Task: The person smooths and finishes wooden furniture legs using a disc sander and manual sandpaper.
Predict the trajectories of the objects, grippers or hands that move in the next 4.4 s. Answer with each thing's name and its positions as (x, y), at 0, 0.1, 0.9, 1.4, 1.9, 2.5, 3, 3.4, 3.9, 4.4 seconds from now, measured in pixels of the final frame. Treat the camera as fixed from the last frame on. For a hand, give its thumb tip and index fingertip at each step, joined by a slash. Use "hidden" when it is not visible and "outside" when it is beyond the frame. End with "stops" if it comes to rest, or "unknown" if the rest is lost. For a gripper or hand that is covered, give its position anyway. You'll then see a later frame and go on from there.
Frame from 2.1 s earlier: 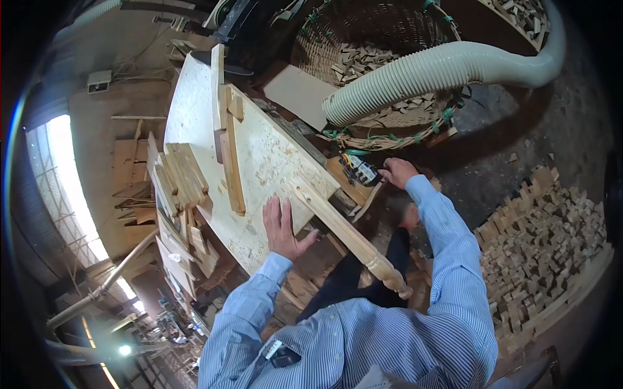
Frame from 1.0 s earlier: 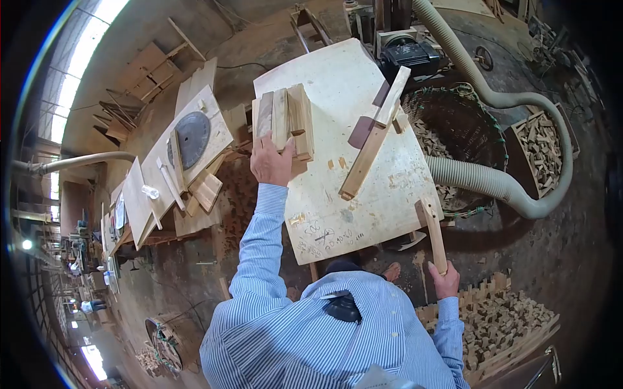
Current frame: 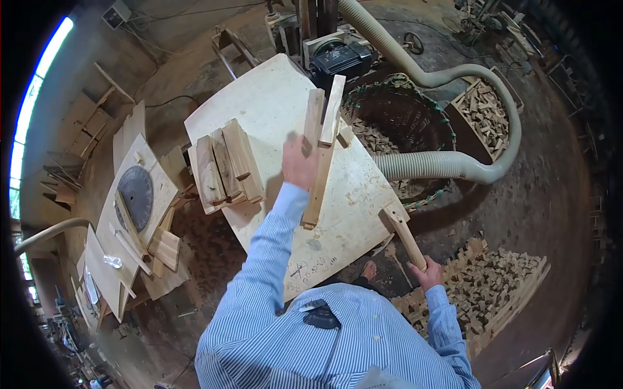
plywood sliding table with wooden fence and handle: (292, 175) (294, 174) (307, 167) (295, 147) (280, 130) (283, 146) (294, 157) (295, 154) (288, 138) (281, 132)
pale wooden strip: (311, 122) (310, 118) (318, 110) (306, 95) (294, 81) (301, 90) (304, 111) (312, 97) (302, 85) (295, 79)
left hand: (314, 151)/(304, 139) (312, 141)/(303, 133) (317, 122)/(310, 113) (305, 107)/(298, 98) (292, 88)/(287, 83) (301, 100)/(294, 93) (296, 121)/(290, 119) (308, 105)/(306, 105) (300, 91)/(297, 93) (294, 84)/(290, 85)
right hand: (410, 265)/(419, 260) (411, 265)/(421, 260) (410, 257)/(417, 256) (401, 237)/(407, 238) (387, 212)/(395, 215) (390, 219)/(398, 221) (392, 222)/(399, 224) (392, 222)/(400, 225) (382, 206)/(390, 209) (374, 190)/(383, 195)

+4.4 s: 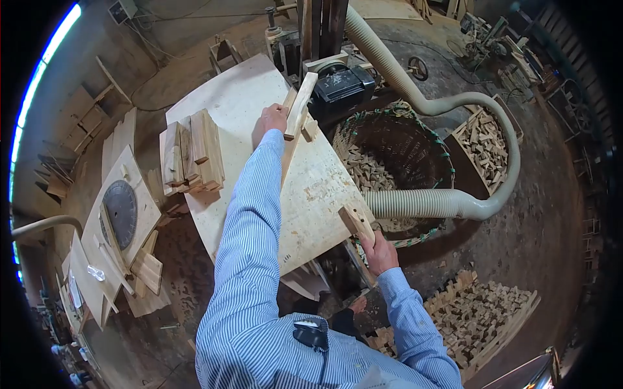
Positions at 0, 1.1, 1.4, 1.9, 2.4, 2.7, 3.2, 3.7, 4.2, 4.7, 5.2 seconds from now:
plywood sliding table with wooden fence and handle: (268, 163) (277, 187) (277, 184) (266, 162) (270, 172) (275, 182) (272, 177) (268, 161) (272, 179) (279, 196) (281, 191)
pale wooden strip: (288, 103) (303, 124) (304, 117) (292, 99) (298, 106) (303, 114) (300, 109) (290, 97) (298, 111) (304, 129) (305, 125)
left hand: (287, 109)/(282, 110) (301, 128)/(297, 131) (302, 122)/(299, 124) (290, 103)/(287, 106) (295, 110)/(292, 112) (300, 118)/(298, 121) (298, 113)/(294, 115) (288, 98)/(285, 101) (295, 115)/(290, 112) (301, 133)/(296, 135) (299, 130)/(299, 134)
right hand: (363, 235)/(372, 239) (378, 265)/(387, 268) (377, 265)/(386, 267) (365, 239)/(374, 242) (371, 249)/(378, 252) (376, 261)/(384, 262) (373, 254)/(381, 255) (363, 234)/(371, 237) (373, 253)/(380, 253) (381, 271)/(389, 272) (380, 270)/(388, 271)

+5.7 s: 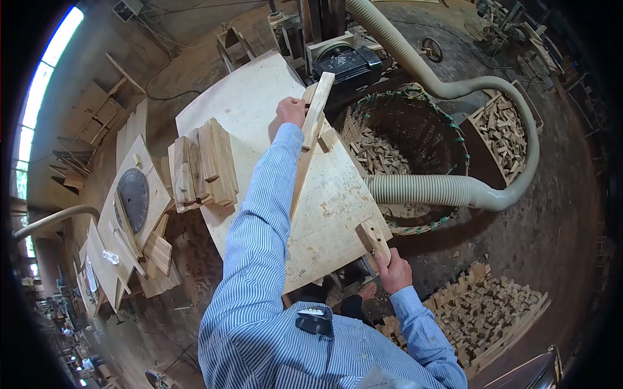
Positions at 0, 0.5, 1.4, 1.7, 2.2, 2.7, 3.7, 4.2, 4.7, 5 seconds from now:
pale wooden strip: (308, 97) (304, 87) (303, 86) (305, 89) (306, 94) (293, 97) hidden hidden hidden hidden
left hand: (302, 99)/(302, 104) (299, 91)/(298, 93) (303, 87)/(298, 92) (310, 87)/(297, 93) (305, 98)/(307, 88) (302, 101)/(296, 92) (313, 164)/(292, 140) (307, 164)/(292, 140) stops
right hand: (378, 254)/(387, 257) (373, 240)/(382, 242) (374, 237)/(383, 240) (379, 243)/(388, 247) (384, 247)/(395, 251) (385, 248)/(397, 253) (381, 91)/(384, 85) (308, 67)/(305, 61) (315, 70)/(317, 69) (338, 69)/(346, 69)

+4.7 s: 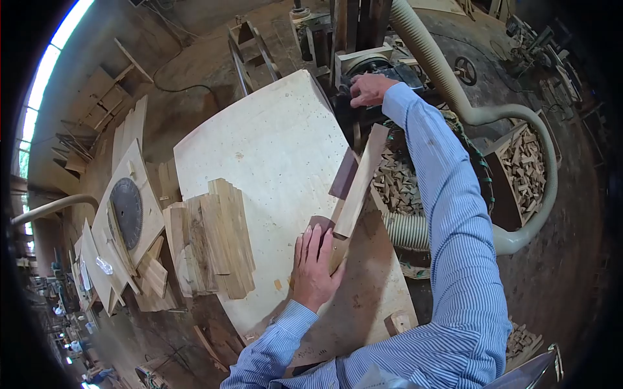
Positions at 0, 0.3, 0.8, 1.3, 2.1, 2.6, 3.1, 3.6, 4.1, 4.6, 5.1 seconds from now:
plywood sliding table with wooden fence and handle: (290, 214) (290, 214) (290, 214) (307, 224) (305, 224) (300, 225) (298, 213) (296, 203) (287, 178) (291, 185) (299, 210)
brown-streaked wooden strip: (183, 251) (183, 251) (183, 251) (189, 257) (337, 194) (340, 189) (339, 186) (333, 168) (317, 130) (322, 139) (338, 176)
left hand: (343, 262)/(328, 231) (343, 262)/(327, 233) (335, 284)/(320, 263) (196, 279)/(183, 275) (339, 216)/(325, 207) (336, 216)/(329, 200) (333, 214)/(325, 198) (329, 196)/(321, 180) (312, 152)/(306, 141) (318, 164)/(310, 150) (327, 209)/(321, 193)
right hand: (356, 103)/(357, 99) (394, 120)/(402, 118) (401, 336)/(414, 316) (389, 341)/(414, 325) (392, 340)/(417, 325) (397, 342)/(407, 339) (395, 339)/(403, 337) (393, 329)/(401, 327) (385, 299)/(393, 299) (388, 307)/(396, 305) (395, 332)/(402, 330)

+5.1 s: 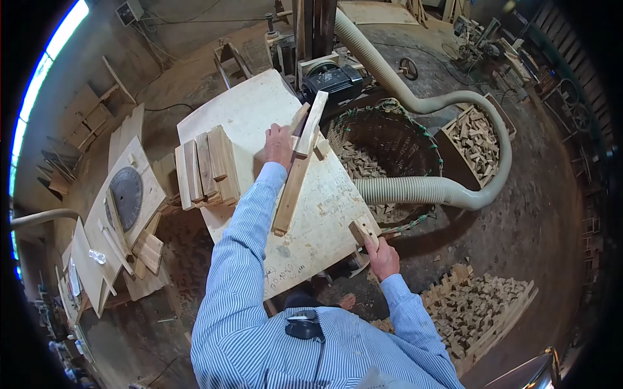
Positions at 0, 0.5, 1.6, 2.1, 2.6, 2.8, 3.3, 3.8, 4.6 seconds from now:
plywood sliding table with wooden fence and handle: (275, 180) (282, 192) (268, 153) (264, 150) (272, 170) (277, 179) (281, 183) (278, 173) (269, 149)
brown-streaked wooden strip: (298, 121) (306, 133) (289, 100) (286, 99) (294, 112) (299, 120) (304, 121) (302, 111) (288, 96)
left hand: (292, 137)/(287, 127) (301, 145)/(295, 142) (287, 109)/(283, 110) (286, 105)/(281, 107) (291, 123)/(287, 116) (294, 132)/(290, 125) (304, 130)/(298, 131) (301, 118)/(296, 120) (289, 100)/(283, 102)
right hand: (368, 240)/(377, 246) (375, 254)/(384, 260) (352, 211)/(362, 218) (350, 206)/(361, 214) (363, 229)/(372, 235) (367, 237)/(376, 245) (371, 244)/(380, 251) (367, 235)/(375, 242) (350, 206)/(361, 215)

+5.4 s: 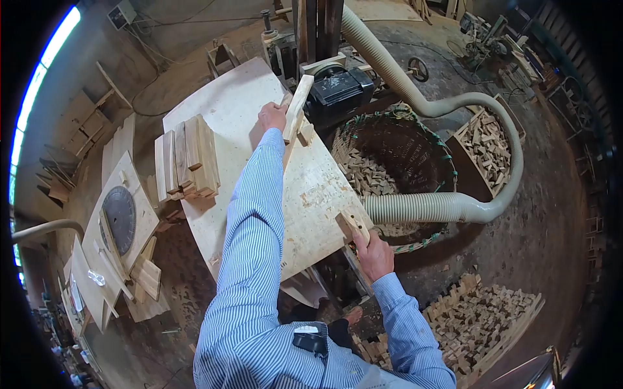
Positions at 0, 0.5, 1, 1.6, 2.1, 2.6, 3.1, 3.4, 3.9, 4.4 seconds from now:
plywood sliding table with wooden fence and handle: (265, 167) (266, 186) (280, 212) (280, 207) (280, 203) (265, 174) (263, 166) (262, 181) (277, 217) (330, 250)
brown-streaked wooden strip: (285, 102) (294, 114) (304, 138) (312, 133) (308, 123) (293, 105) (288, 99) (295, 109) (297, 159) (393, 292)
left hand: (286, 106)/(280, 110) (295, 121)/(288, 122) (304, 145)/(298, 137) (310, 137)/(306, 142) (304, 126)/(301, 130) (291, 107)/(287, 111) (287, 101)/(283, 104) (294, 111)/(290, 114) (302, 165)/(295, 157) (386, 309)/(385, 295)
right hand: (357, 234)/(369, 241) (369, 253)/(378, 257) (382, 277)/(390, 281) unknown

